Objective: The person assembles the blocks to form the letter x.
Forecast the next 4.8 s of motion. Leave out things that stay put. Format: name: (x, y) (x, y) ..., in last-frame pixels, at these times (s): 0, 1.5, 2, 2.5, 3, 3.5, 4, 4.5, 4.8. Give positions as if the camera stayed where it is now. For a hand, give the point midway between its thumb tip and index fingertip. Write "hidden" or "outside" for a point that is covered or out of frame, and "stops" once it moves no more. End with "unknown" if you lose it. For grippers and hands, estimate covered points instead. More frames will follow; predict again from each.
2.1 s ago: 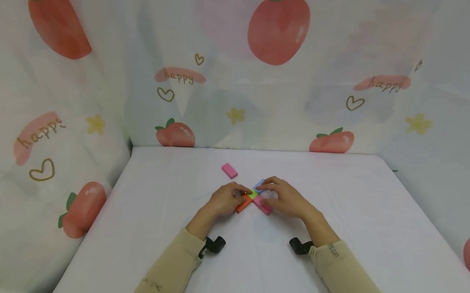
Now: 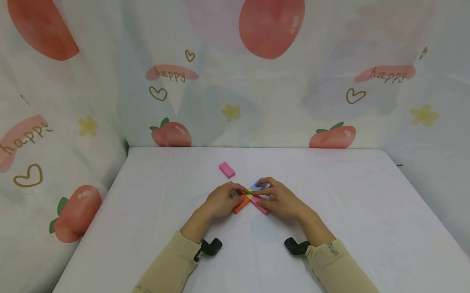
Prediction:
left hand: (254, 195) (253, 192) (248, 191) (240, 182) (235, 176) (234, 171) (236, 171) (238, 174) (240, 174)

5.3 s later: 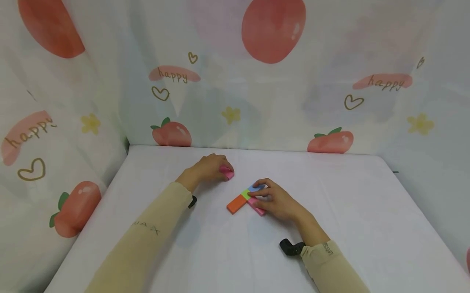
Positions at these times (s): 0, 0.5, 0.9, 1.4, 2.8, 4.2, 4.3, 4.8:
pink rectangular block: (227, 172) (227, 173) (228, 175) (229, 175) (233, 180) (238, 184) stops
left hand: (239, 176) (240, 177) (241, 178) (242, 179) (246, 186) (250, 189) stops

